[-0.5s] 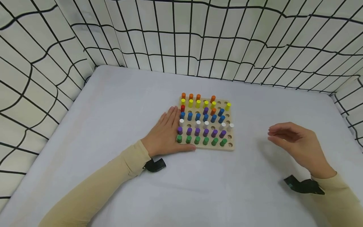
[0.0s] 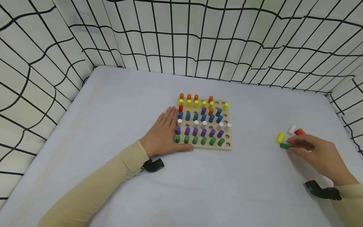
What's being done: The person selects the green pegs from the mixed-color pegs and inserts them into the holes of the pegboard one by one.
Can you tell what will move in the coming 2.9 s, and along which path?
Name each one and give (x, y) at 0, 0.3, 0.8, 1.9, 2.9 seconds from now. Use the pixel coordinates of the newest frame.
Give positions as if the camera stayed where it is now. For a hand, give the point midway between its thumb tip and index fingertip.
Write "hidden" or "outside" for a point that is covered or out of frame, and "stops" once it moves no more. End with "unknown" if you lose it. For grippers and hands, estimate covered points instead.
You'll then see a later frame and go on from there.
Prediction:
green cylindrical peg: (285, 146) (284, 148) (274, 149) (238, 137) hidden
right hand: (280, 146) (277, 150) (266, 150) (231, 136) unknown

